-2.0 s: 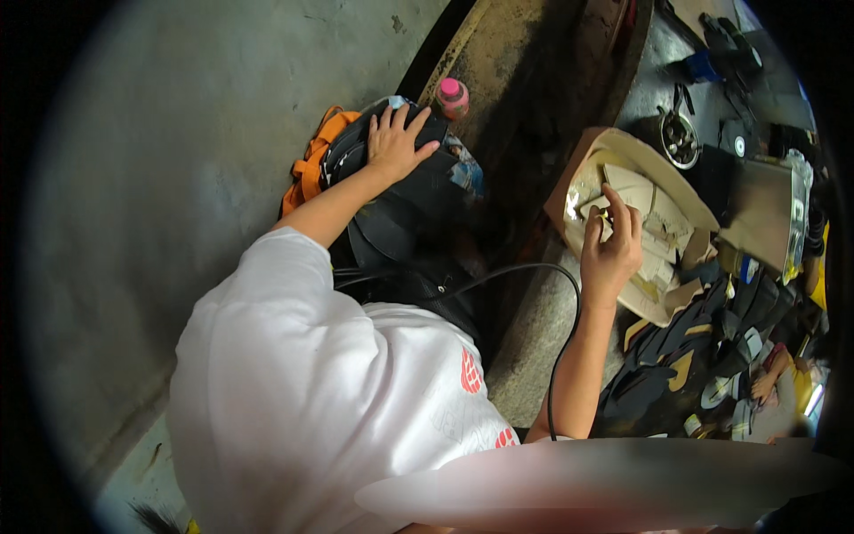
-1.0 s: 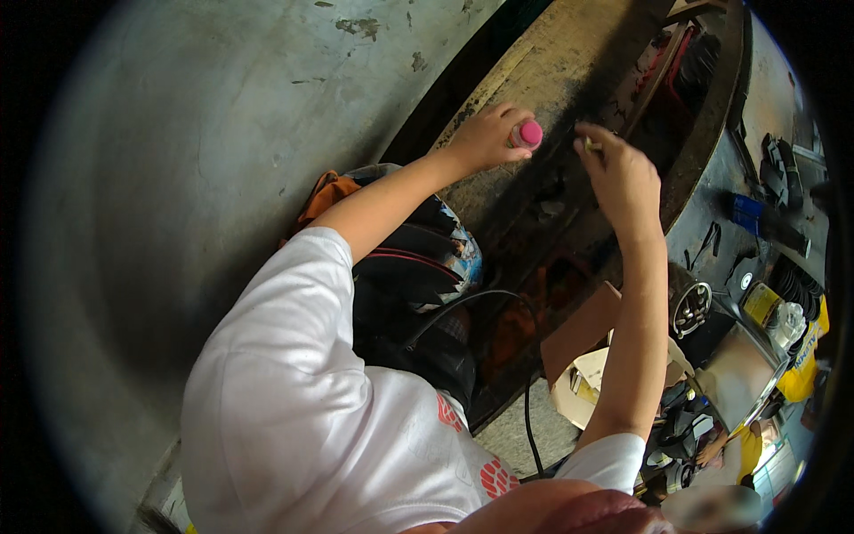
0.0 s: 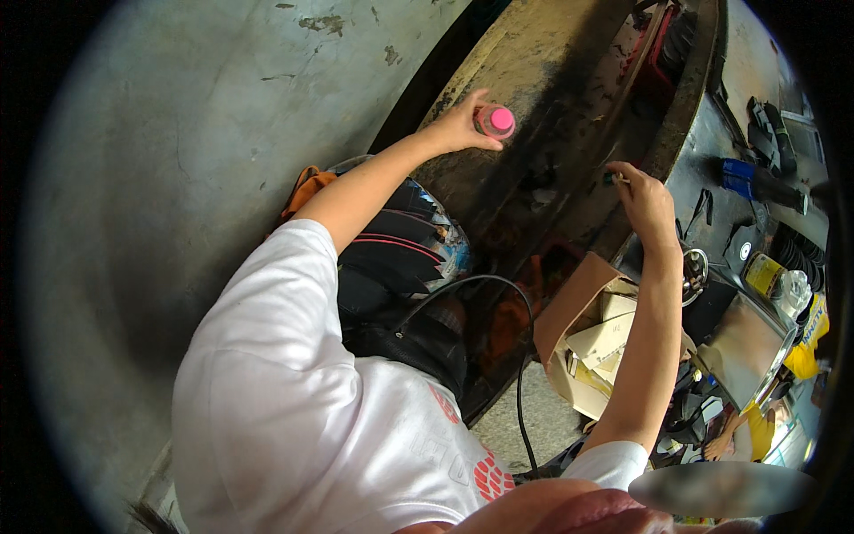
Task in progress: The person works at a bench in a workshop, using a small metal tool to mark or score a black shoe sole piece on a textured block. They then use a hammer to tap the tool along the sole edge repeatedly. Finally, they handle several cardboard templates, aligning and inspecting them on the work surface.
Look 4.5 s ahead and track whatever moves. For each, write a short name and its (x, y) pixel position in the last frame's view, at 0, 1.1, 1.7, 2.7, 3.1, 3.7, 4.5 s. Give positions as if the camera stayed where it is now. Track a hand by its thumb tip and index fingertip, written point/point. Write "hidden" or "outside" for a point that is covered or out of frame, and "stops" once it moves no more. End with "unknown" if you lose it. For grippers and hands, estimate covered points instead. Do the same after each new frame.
small brass metal tool: (619, 179) (623, 213) (620, 220) (619, 222) (620, 223) (610, 214) (708, 343)
left hand: (498, 145)/(490, 99) (443, 85)/(436, 74) (466, 91)/(448, 76) (451, 98)/(449, 97) (439, 90)/(442, 89) (440, 79)/(437, 65) unknown
right hand: (615, 179)/(611, 163) (615, 203)/(613, 195) (615, 212)/(615, 200) (613, 216)/(614, 197) (615, 217)/(615, 197) (600, 203)/(606, 187) (705, 333)/(737, 277)

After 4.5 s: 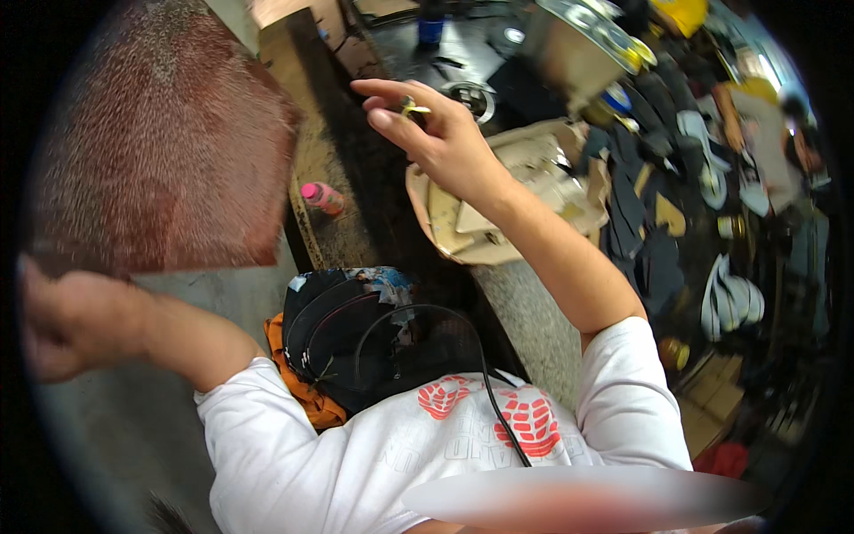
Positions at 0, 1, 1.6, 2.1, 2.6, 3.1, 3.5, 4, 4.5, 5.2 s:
reddish-brown textured block: (160, 140) (577, 334) (573, 335) (575, 341) (609, 410) (573, 332) (572, 341) (573, 354) stops
small brass metal tool: (412, 108) (623, 361) (618, 356) (594, 430) (639, 416) (623, 365) (626, 352) (619, 364) stops
right hand: (373, 117)/(356, 84) (611, 348)/(606, 346) (600, 351)/(605, 340) (597, 405)/(600, 407) (629, 391)/(644, 386) (612, 356)/(614, 345) (614, 348)/(614, 336) (615, 356)/(620, 349) stops

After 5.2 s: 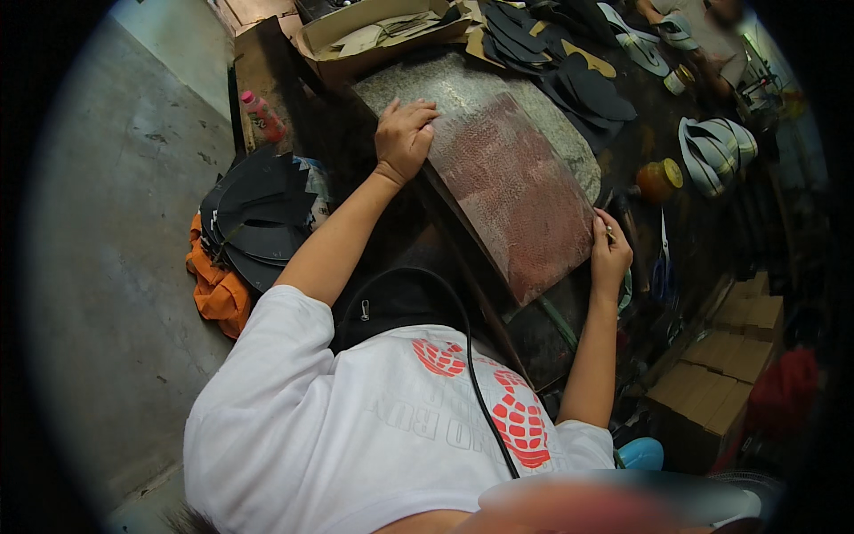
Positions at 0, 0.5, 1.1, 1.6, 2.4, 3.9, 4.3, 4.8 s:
bundle of black shoe pieces: (260, 214) (260, 214) (260, 214) (277, 210) (278, 209) (397, 33) (440, 15) (440, 18)
small brass metal tool: (610, 232) (617, 238) (626, 227) (627, 221) (622, 221) (622, 233) stops
left hand: (429, 128)/(436, 114) (429, 126)/(434, 118) (299, 145)/(256, 132) (254, 216)/(210, 222) (260, 210)/(218, 199) outside (398, 18)/(389, 46) (401, 42)/(365, 25)
right hand: (598, 218)/(597, 212) (604, 219)/(602, 212) (612, 212)/(608, 207) (615, 210)/(612, 206) (609, 209)/(607, 203) (610, 217)/(608, 213) stops

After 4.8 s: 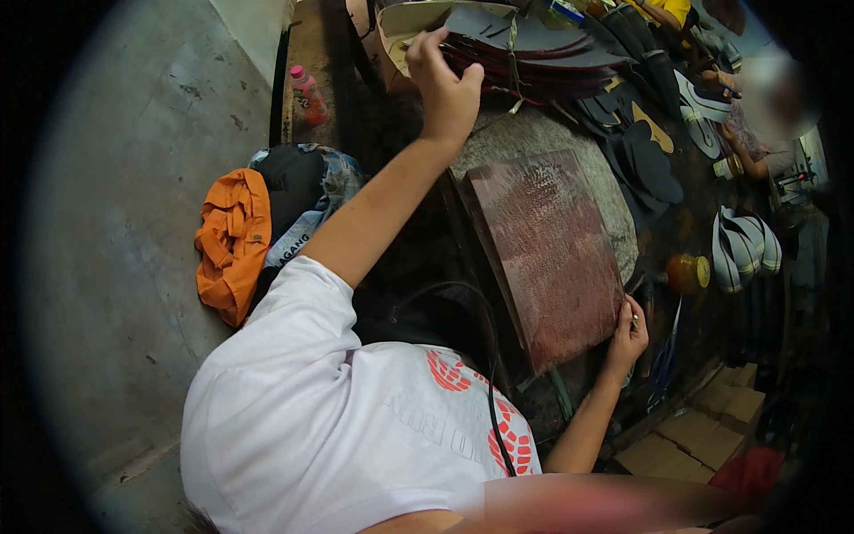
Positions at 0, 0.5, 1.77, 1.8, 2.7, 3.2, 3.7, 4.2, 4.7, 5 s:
small brass metal tool: (634, 320) (663, 253) (561, 84) (564, 83) (565, 95) (573, 86) (564, 85) (554, 80) (557, 83) (547, 88)
left hand: (482, 68)/(448, 35) (496, 87)/(491, 64) (499, 90)/(501, 74) (501, 89)/(502, 74) (524, 84)/(527, 71) (527, 86)/(528, 78) (526, 80)/(523, 75) stops
right hand: (627, 301)/(624, 296) (647, 219)/(650, 187) (543, 80)/(541, 57) (544, 80)/(543, 59) (541, 93)/(539, 94) (548, 83)/(542, 80) (535, 83)/(539, 78) (533, 81)/(538, 81) (535, 83)/(535, 84) (533, 83)/(535, 73)

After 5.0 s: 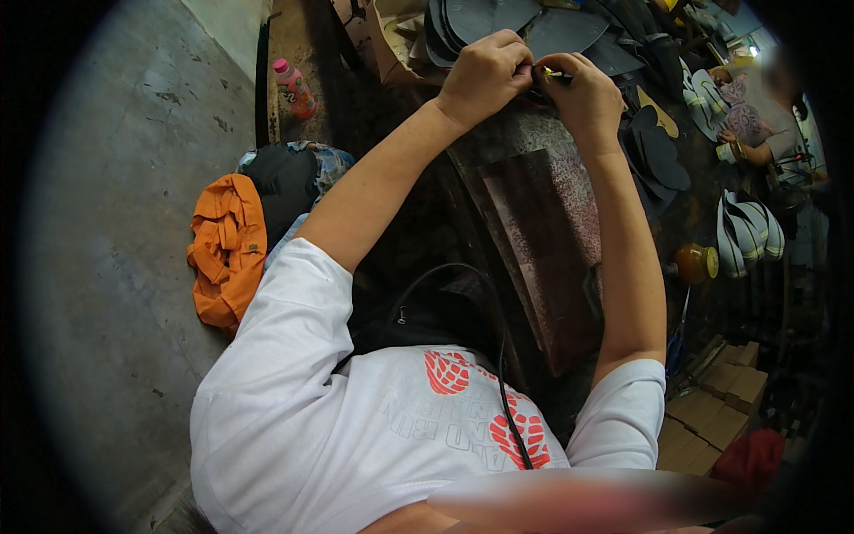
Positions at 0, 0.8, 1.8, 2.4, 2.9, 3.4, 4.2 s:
bundle of black shoe pieces: (530, 37) (526, 34) (532, 32) (532, 33) (533, 30) (532, 36) (516, 88)
small brass metal tool: (555, 75) (560, 47) (560, 51) (560, 47) (565, 48) (553, 63) (669, 149)
left hand: (529, 66)/(528, 58) (532, 68)/(530, 56) (532, 69)/(531, 58) (528, 59)/(523, 46) (528, 65)/(520, 54) (509, 34)/(503, 28) (487, 2)/outside
right hand: (541, 70)/(542, 59) (539, 56)/(544, 53) (542, 58)/(542, 57) (544, 55)/(542, 55) (550, 56)/(545, 60) (527, 60)/(537, 62) (644, 143)/(632, 123)

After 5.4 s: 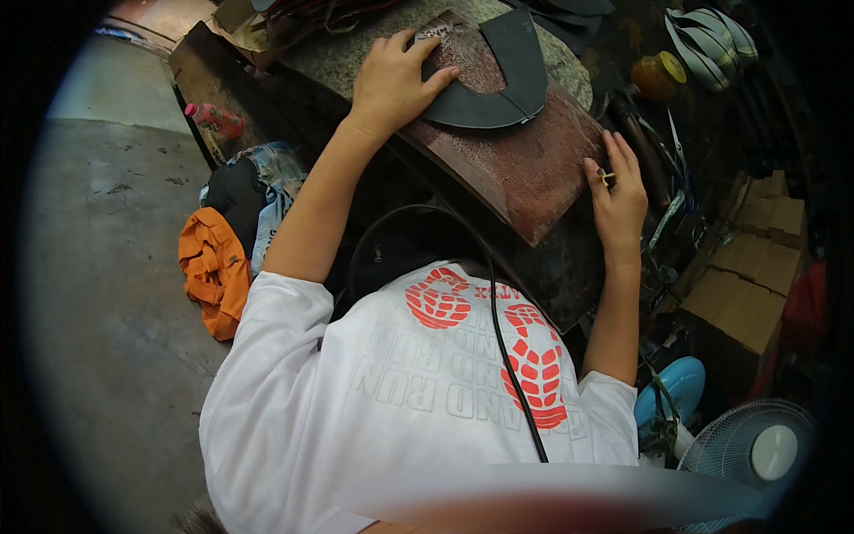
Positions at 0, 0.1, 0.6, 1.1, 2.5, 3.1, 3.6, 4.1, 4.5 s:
reddish-brown textured block: (510, 136) (511, 140) (523, 157) (513, 154) (508, 146) (540, 133) (619, 79) (565, 125) (516, 136)
U-shaped black shoe piece with red lining: (514, 101) (517, 110) (534, 133) (573, 145) (729, 165) (794, 291) (790, 324) (776, 312) (759, 256)
small brass metal tool: (604, 176) (609, 179) (628, 215) (626, 170) (742, 241) (768, 361) (760, 391) (753, 387) (749, 340)
left hand: (454, 73)/(437, 38) (461, 80)/(440, 45) (483, 125)/(479, 76) (502, 153)/(532, 140) (443, 189)/(500, 139) (505, 166)/(542, 134) (655, 53)/(652, 28) (544, 138)/(563, 113) (480, 195)/(504, 178)
right hand: (590, 160)/(611, 135) (590, 162)/(610, 141) (609, 187)/(630, 169) (614, 171)/(614, 154) (733, 201)/(734, 201) (774, 330)/(774, 329) (772, 366)/(770, 363) (767, 358)/(768, 352) (754, 303)/(758, 298)

